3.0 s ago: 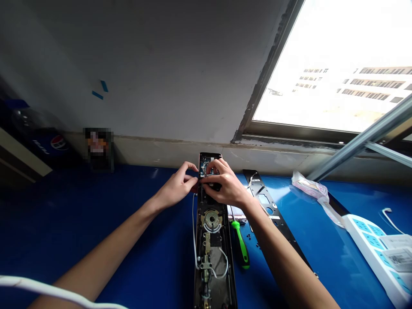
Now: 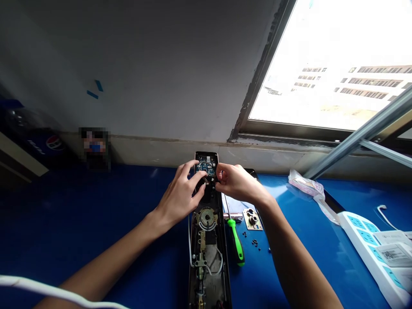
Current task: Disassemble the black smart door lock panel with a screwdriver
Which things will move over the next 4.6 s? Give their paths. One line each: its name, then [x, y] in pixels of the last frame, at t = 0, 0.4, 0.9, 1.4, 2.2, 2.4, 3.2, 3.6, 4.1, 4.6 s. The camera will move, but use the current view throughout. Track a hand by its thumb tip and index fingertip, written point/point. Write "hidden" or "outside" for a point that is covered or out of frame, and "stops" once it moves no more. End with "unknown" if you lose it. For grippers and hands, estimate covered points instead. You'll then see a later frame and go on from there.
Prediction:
green and black screwdriver: [235, 235] [235, 235] [235, 235] [235, 235] [235, 235] [235, 235] [235, 235] [235, 235] [234, 239] [243, 175]
right hand: [221, 186]/[221, 183] [221, 190]/[220, 183] [219, 185]/[212, 180] [217, 184]/[211, 187] [217, 186]/[217, 193] [217, 187]/[219, 193] [229, 182]/[236, 190] [228, 191]/[231, 194] [217, 219]/[230, 224] [240, 180]/[237, 176]

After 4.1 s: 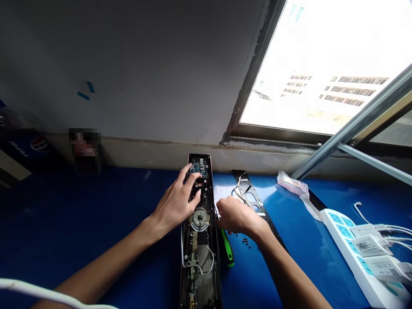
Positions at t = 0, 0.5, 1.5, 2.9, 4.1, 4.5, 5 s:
green and black screwdriver: [225, 239] [233, 176] [222, 166] [223, 171] [222, 174] stops
left hand: [198, 191]/[202, 178] [198, 191]/[200, 180] [201, 196]/[207, 188] [203, 199]/[206, 188] [206, 203]/[207, 181] stops
right hand: [210, 220]/[221, 224] [230, 181]/[228, 177] [216, 166]/[221, 147] [208, 166]/[222, 157] [220, 170]/[220, 163] [220, 174]/[214, 157] [215, 173]/[214, 160]

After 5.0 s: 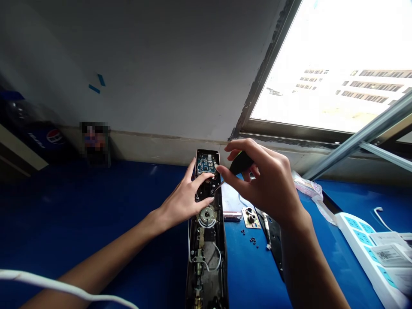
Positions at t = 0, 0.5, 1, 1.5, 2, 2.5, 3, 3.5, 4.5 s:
green and black screwdriver: [234, 170] [233, 169] [234, 168] [232, 168] [234, 168] [233, 169] [234, 166] [251, 160] [293, 191]
left hand: [212, 200]/[214, 177] [212, 199]/[214, 176] [211, 199]/[214, 176] [211, 199]/[214, 176] [211, 200]/[213, 176] [211, 195]/[213, 175] [212, 191]/[214, 184] [210, 188]/[211, 190] [239, 209]/[239, 213]
right hand: [226, 169]/[225, 155] [229, 170]/[225, 149] [231, 170]/[226, 145] [227, 170]/[226, 149] [227, 168]/[227, 150] [230, 169]/[226, 147] [236, 171]/[229, 146] [249, 167]/[250, 141] [291, 190]/[274, 170]

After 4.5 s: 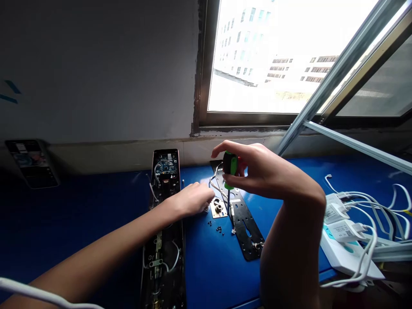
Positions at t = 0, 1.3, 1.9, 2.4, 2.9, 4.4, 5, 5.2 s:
green and black screwdriver: [229, 179] [215, 180] [207, 182] [215, 180] [219, 180] [132, 178] [138, 179] [133, 182]
flat silver battery pack: [198, 179] [195, 195] [194, 207] [192, 215] stops
left hand: [203, 203]/[204, 207] [204, 217]/[189, 222] [202, 229]/[185, 237] [202, 199]/[203, 208] [204, 201]/[205, 209] [142, 221]/[155, 210] [143, 216]/[151, 209] [145, 213]/[149, 202]
right hand: [228, 178]/[213, 161] [215, 180]/[202, 164] [205, 183]/[193, 168] [215, 180]/[202, 165] [219, 179]/[205, 164] [135, 177]/[119, 156] [123, 171]/[137, 165] [119, 179]/[126, 169]

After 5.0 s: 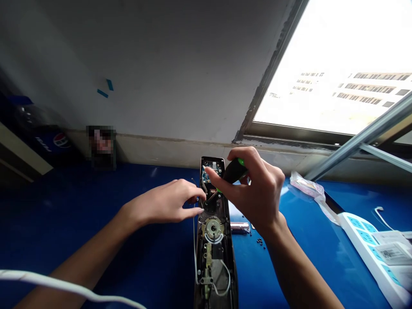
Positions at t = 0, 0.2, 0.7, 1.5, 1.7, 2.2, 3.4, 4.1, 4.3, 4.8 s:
green and black screwdriver: [227, 179] [224, 180] [224, 184] [231, 183] [229, 183] [228, 182] [231, 183] [255, 174] [272, 173] [289, 194]
left hand: [205, 213]/[206, 207] [204, 209]/[202, 199] [208, 211]/[209, 195] [209, 212]/[207, 204] [210, 212]/[208, 202] [207, 215]/[206, 205] [205, 217]/[203, 209] [217, 211]/[216, 201] [217, 209]/[215, 212] [240, 211]/[242, 218]
right hand: [211, 169]/[227, 166] [210, 175]/[220, 168] [213, 184]/[217, 174] [224, 183]/[219, 167] [229, 185]/[213, 160] [222, 185]/[215, 162] [226, 182]/[221, 166] [251, 178]/[247, 147] [269, 175]/[264, 145] [288, 191]/[267, 172]

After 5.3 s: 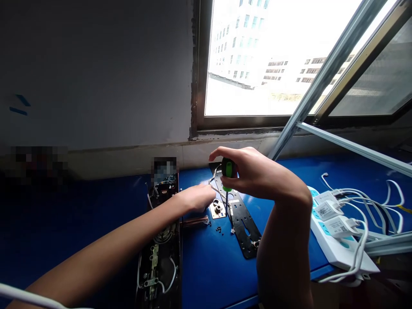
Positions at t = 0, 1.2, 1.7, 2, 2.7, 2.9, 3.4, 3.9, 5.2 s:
green and black screwdriver: [227, 179] [163, 166] [161, 168] [160, 170] [159, 173] [158, 173] [161, 173] [164, 172] [164, 170]
left hand: [200, 206]/[205, 210] [159, 204]/[168, 194] [161, 205]/[171, 194] [162, 199]/[165, 174] [167, 205]/[168, 170] [168, 206]/[168, 170] [168, 206]/[168, 172] [168, 207]/[169, 172] [167, 208]/[168, 175]
right hand: [226, 180]/[211, 164] [164, 169]/[152, 148] [161, 171]/[149, 150] [152, 171]/[149, 150] [150, 169]/[147, 156] [154, 170]/[141, 157] [152, 173]/[153, 164] [162, 171]/[154, 159] [163, 171]/[147, 148]

